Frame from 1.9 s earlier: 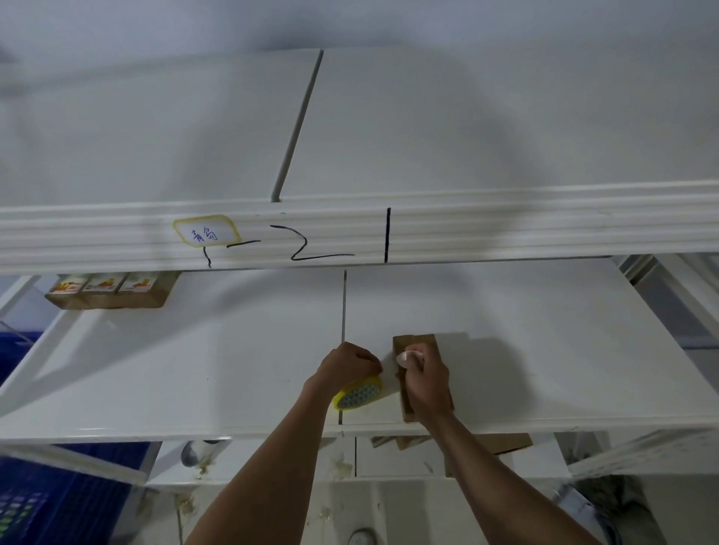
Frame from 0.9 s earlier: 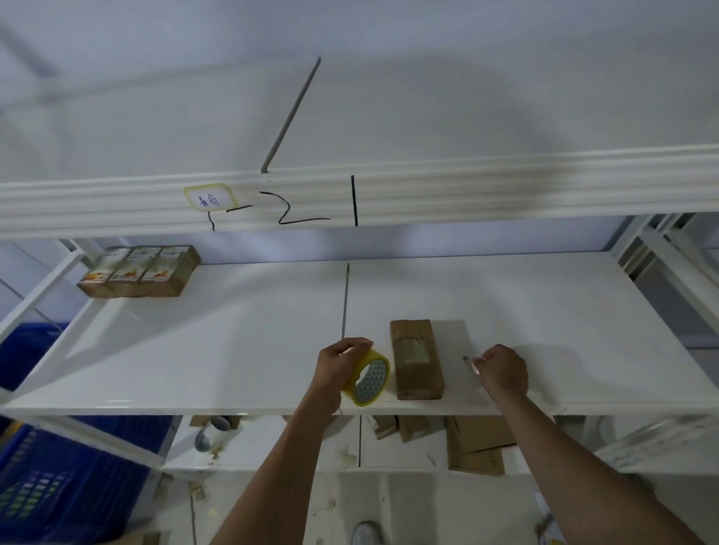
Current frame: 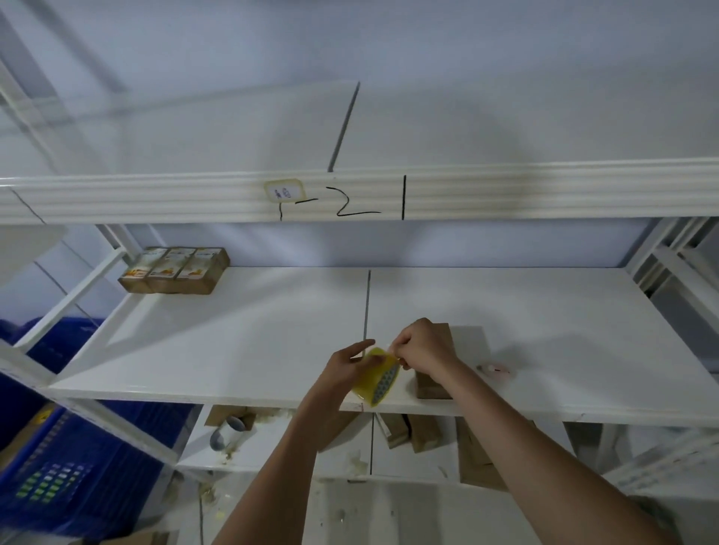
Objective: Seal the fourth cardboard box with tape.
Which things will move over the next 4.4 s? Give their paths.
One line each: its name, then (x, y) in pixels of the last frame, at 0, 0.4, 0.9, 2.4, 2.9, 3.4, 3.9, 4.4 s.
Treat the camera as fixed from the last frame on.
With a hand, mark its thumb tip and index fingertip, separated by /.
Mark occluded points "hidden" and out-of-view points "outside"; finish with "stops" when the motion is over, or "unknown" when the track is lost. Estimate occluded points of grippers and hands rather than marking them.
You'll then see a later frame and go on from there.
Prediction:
yellow tape roll: (376, 376) (347, 396) (323, 432) (328, 429) stops
left hand: (383, 354)/(380, 343) (359, 375)/(352, 373) (341, 392)/(323, 417) (329, 392)/(315, 418) (326, 381)/(311, 393) (377, 355)/(384, 360) (416, 358)/(415, 363) (418, 358)/(416, 369)
right hand: (397, 349)/(392, 353) (370, 361)/(368, 366) (351, 374)/(346, 378) (362, 355)/(363, 358) (352, 381)/(355, 379) (427, 343)/(441, 331) (447, 360)/(461, 347) (439, 358)/(458, 355)

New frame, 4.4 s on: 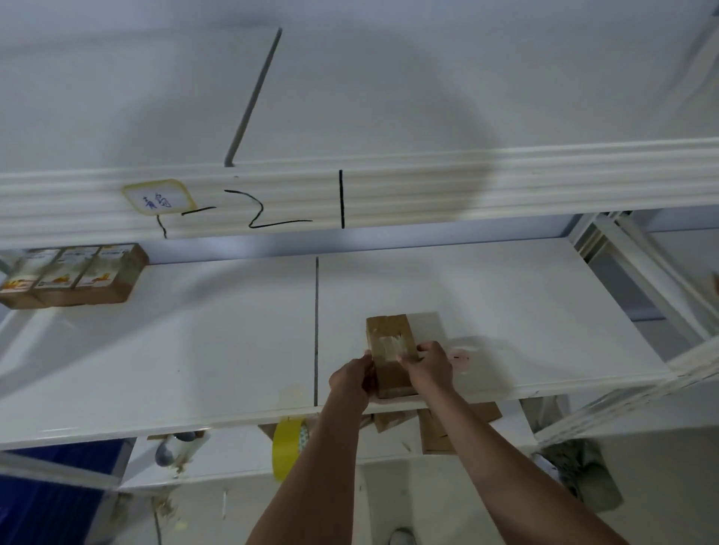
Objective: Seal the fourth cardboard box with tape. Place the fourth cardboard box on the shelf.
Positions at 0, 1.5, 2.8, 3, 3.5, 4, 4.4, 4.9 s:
brown cardboard box with label: (393, 355) (381, 330) (340, 327) (341, 326) (297, 324) (166, 368) (115, 358) (93, 311)
left hand: (376, 355)/(374, 366) (351, 319)/(378, 335) (330, 290)/(332, 314) (328, 291)/(330, 315) (283, 323)/(288, 326) (135, 369)/(150, 368) (82, 357)/(103, 356) (63, 299)/(87, 308)
right hand: (399, 354)/(417, 347) (400, 343)/(388, 341) (340, 290)/(334, 309) (338, 289)/(339, 309) (288, 309)/(290, 310) (142, 364)/(155, 359) (90, 349)/(102, 346) (70, 303)/(77, 298)

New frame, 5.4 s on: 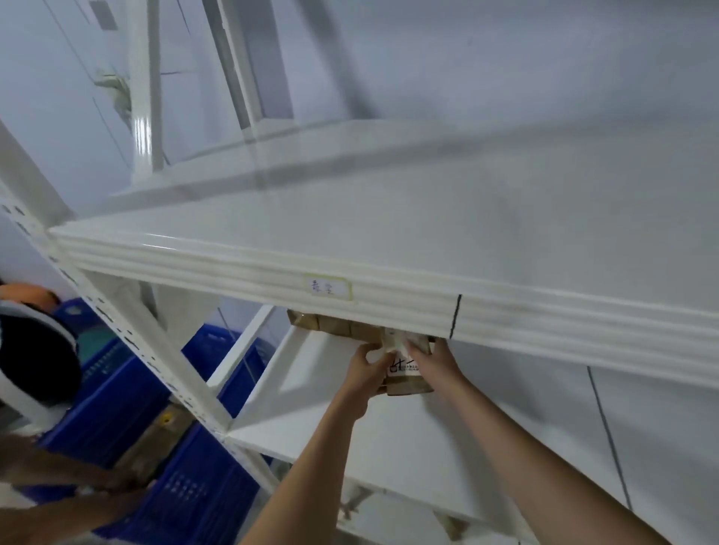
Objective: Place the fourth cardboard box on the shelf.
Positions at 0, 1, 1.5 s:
brown cardboard box with label: (406, 360) (408, 344) (403, 318)
left hand: (396, 351)/(385, 347) (387, 375)/(398, 349) (383, 349)/(393, 317)
right hand: (407, 341)/(414, 347) (416, 377)/(420, 351) (411, 350)/(413, 323)

